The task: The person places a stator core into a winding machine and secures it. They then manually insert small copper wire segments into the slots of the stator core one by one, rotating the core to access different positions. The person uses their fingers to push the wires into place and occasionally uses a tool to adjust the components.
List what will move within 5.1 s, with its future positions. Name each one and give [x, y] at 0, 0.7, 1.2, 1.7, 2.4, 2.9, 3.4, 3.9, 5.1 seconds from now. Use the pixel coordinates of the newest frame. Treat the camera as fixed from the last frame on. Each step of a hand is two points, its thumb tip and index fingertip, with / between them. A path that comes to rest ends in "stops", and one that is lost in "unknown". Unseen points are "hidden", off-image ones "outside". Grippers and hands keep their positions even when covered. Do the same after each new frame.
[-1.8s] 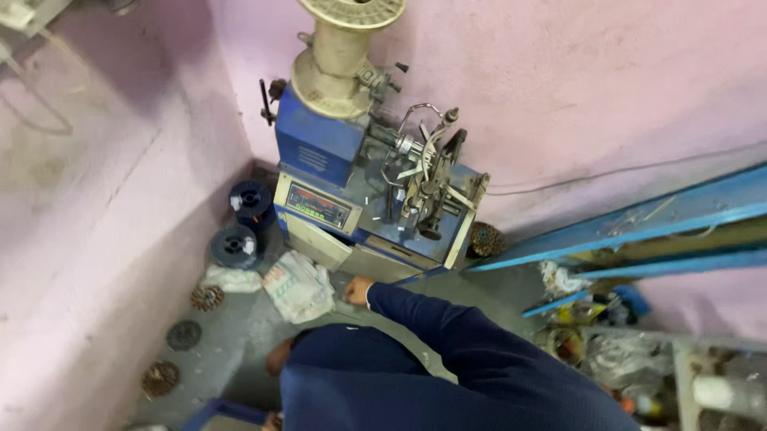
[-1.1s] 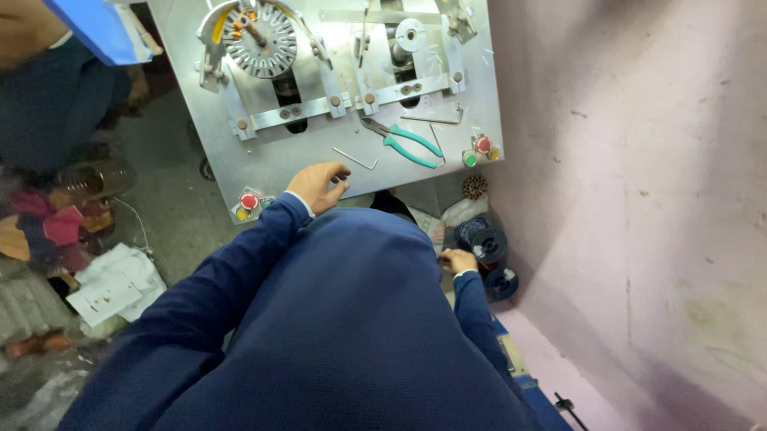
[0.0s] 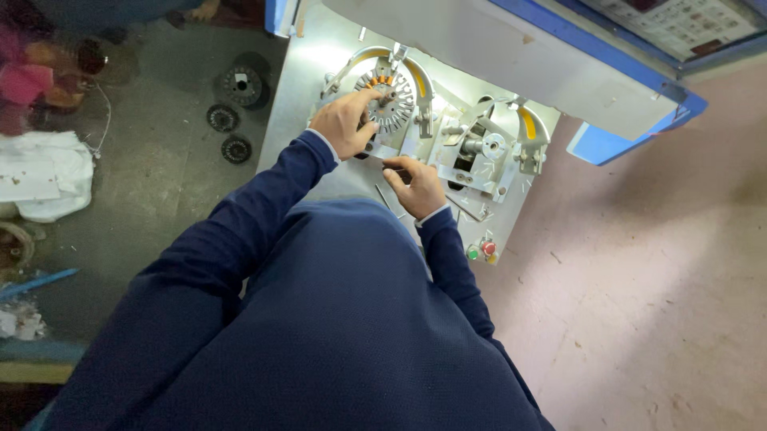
slotted stator core with copper coils: [386, 99] [393, 95] [393, 82] [387, 70] [383, 75] [377, 77] [373, 79] [381, 81] [382, 72]
left hand: [375, 127]/[380, 96] [387, 122]/[384, 69] [381, 126]/[365, 102] [386, 107]/[360, 95] [382, 112]/[344, 67] [399, 106]/[340, 56] [393, 108]/[340, 56] [399, 111]/[347, 56] [395, 107]/[348, 49]
right hand: [386, 172]/[386, 162] [395, 180]/[396, 170] [393, 181]/[395, 172] [394, 186]/[395, 178] [397, 190]/[398, 183] [396, 194]/[397, 187] [402, 199]/[404, 192] [396, 203]/[398, 197] [393, 210]/[396, 202]

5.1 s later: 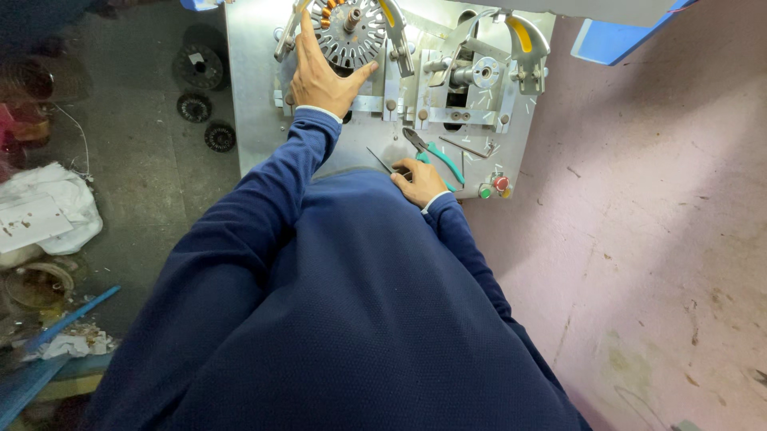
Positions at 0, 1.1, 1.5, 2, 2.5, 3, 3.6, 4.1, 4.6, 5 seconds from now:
left hand: [372, 65]/[301, 10] [373, 65]/[301, 13] [373, 67]/[302, 16] [373, 65]/[301, 16] [374, 66]/[302, 16] [374, 64]/[301, 15] [374, 66]/[301, 14] [374, 64]/[322, 18] [373, 64]/[333, 8] [371, 62]/[331, 6]

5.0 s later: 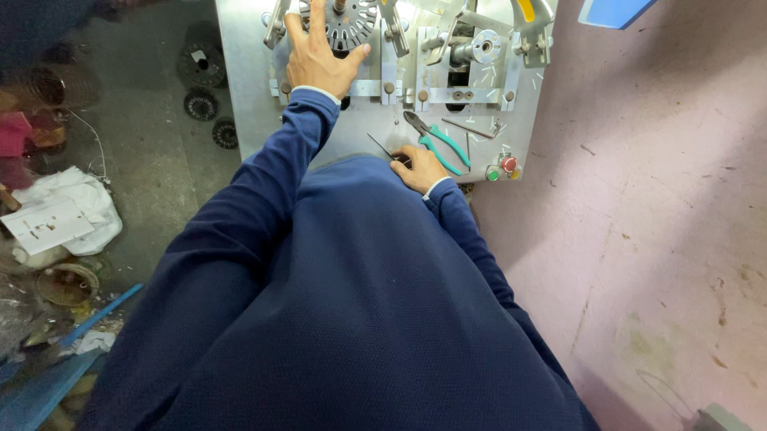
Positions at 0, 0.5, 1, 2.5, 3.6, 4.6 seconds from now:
slotted stator core with copper coils: [340, 17] [344, 19] [338, 9] [386, 9] stops
left hand: [363, 48]/outside [366, 50]/outside [351, 60]/[310, 5] [286, 112]/[294, 131] [296, 112]/[303, 131] [301, 110]/[306, 128]
right hand: [393, 164]/[394, 154] [394, 164]/[396, 154] [393, 160]/[396, 150] [532, 102]/[546, 103] [541, 118]/[546, 113] [459, 161]/[465, 172]

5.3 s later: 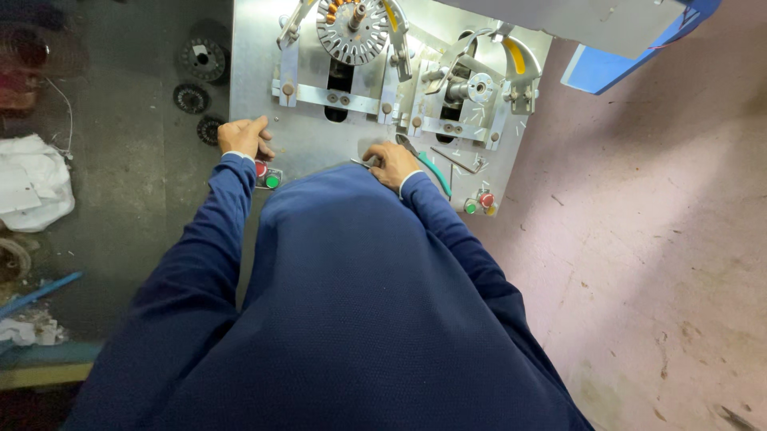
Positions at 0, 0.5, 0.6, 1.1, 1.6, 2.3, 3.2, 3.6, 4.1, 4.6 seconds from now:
slotted stator core with copper coils: [354, 29] [354, 29] [354, 29] [354, 29] [354, 29] [349, 49] [352, 43] [357, 39] stops
small silver hex key: [363, 164] [379, 153] [381, 154] [378, 154] [381, 152] [383, 153] stops
left hand: [265, 118]/[267, 136] [284, 126]/[271, 135] [285, 132]/[271, 137] [283, 132]/[268, 138] [294, 118]/[279, 127] [362, 78]/[347, 14] [365, 85]/[340, 10] [370, 79]/[347, 4] [369, 71]/[345, 0] [369, 70]/[350, 1]
right hand: [371, 169]/[367, 160] [389, 157]/[390, 152] [391, 156]/[394, 151] [384, 164]/[388, 156] [391, 158]/[396, 156] [400, 160]/[404, 160] [401, 161]/[404, 160] stops

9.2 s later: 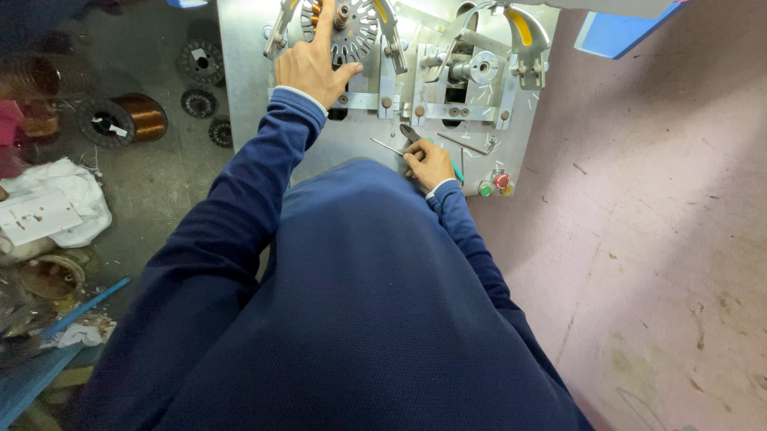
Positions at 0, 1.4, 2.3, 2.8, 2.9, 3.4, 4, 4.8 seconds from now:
left hand: [357, 66]/outside [357, 65]/outside [357, 64]/outside [358, 66]/outside [358, 65]/outside [357, 63]/outside [357, 60]/outside [276, 40]/[265, 20]
right hand: [407, 155]/[408, 155] [408, 154]/[409, 153] [408, 153]/[409, 152] [408, 153]/[409, 152] [408, 153]/[409, 153] [408, 152]/[410, 151] [409, 151]/[410, 150] [370, 47]/[376, 34]

